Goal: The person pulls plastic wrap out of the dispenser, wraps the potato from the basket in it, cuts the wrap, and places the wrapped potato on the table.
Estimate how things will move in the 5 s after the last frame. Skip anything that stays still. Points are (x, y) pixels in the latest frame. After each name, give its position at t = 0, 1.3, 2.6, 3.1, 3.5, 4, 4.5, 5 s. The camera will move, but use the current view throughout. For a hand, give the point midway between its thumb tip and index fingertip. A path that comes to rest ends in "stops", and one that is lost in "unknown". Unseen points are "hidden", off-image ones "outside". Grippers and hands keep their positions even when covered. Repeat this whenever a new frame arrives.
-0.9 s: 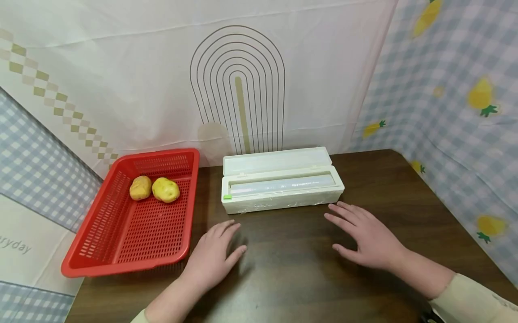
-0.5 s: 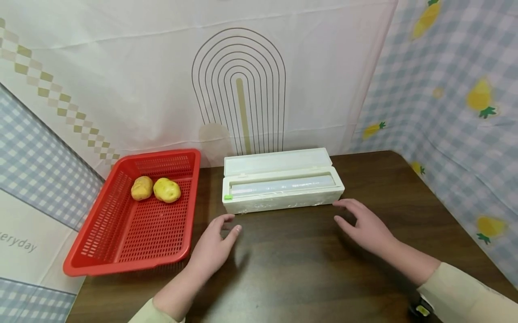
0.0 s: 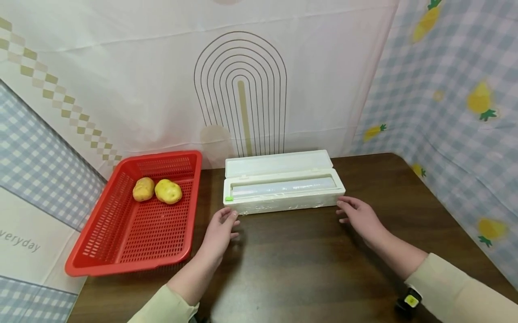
clear plastic wrap sheet: (286, 204) (285, 203) (285, 206) (286, 207) (286, 207) (287, 209) (287, 206) (285, 193)
left hand: (236, 209) (241, 207) (237, 209) (237, 210) (240, 213) (237, 216) (239, 209) (244, 199)
right hand: (339, 198) (329, 197) (336, 197) (337, 198) (338, 199) (341, 201) (338, 196) (334, 186)

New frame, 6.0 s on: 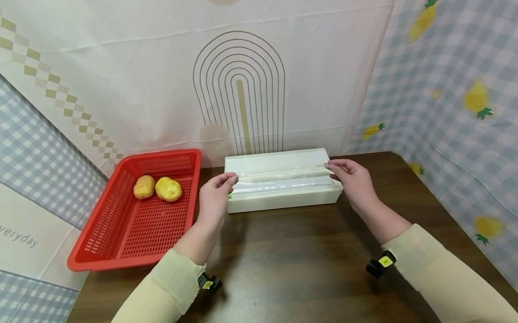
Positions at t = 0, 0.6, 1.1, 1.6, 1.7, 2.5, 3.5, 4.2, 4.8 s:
clear plastic wrap sheet: (281, 178) (281, 171) (281, 168) (281, 165) (281, 164) (282, 163) (284, 161) (285, 157) (287, 155)
left hand: (238, 175) (236, 166) (235, 163) (234, 158) (233, 157) (231, 153) (228, 148) (225, 142) (221, 139)
right hand: (329, 164) (329, 153) (332, 147) (335, 143) (335, 142) (343, 137) (355, 132) (361, 125) (372, 120)

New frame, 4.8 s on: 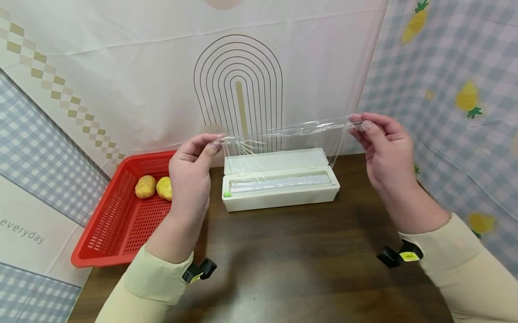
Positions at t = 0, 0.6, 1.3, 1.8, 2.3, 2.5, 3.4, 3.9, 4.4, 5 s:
clear plastic wrap sheet: (284, 153) (285, 150) (293, 185) (293, 212) (293, 232) (293, 241) (292, 250) stops
left hand: (221, 138) (216, 136) (221, 198) (229, 237) (242, 269) (247, 281) (248, 301) (248, 313) (240, 223) (242, 209)
right hand: (365, 118) (372, 114) (389, 166) (376, 208) (366, 239) (364, 259) (358, 298) (358, 297) (339, 224) (321, 204)

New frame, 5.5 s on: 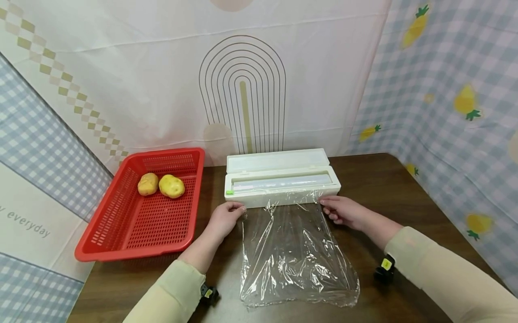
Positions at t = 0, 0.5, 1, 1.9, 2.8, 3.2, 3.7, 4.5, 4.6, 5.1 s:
left hand: (247, 207) (245, 207) (243, 207) (248, 241) (251, 268) (250, 270) (245, 265) (252, 267) (251, 261) (248, 228)
right hand: (321, 202) (324, 200) (329, 195) (346, 243) (362, 263) (364, 266) (357, 261) (350, 277) (347, 269) (326, 224)

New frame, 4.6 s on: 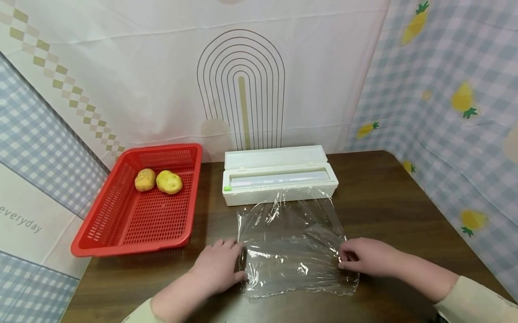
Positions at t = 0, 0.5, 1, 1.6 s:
left hand: (248, 258) (246, 225) (213, 185) (172, 160)
right hand: (344, 265) (324, 221) (316, 217) (312, 216)

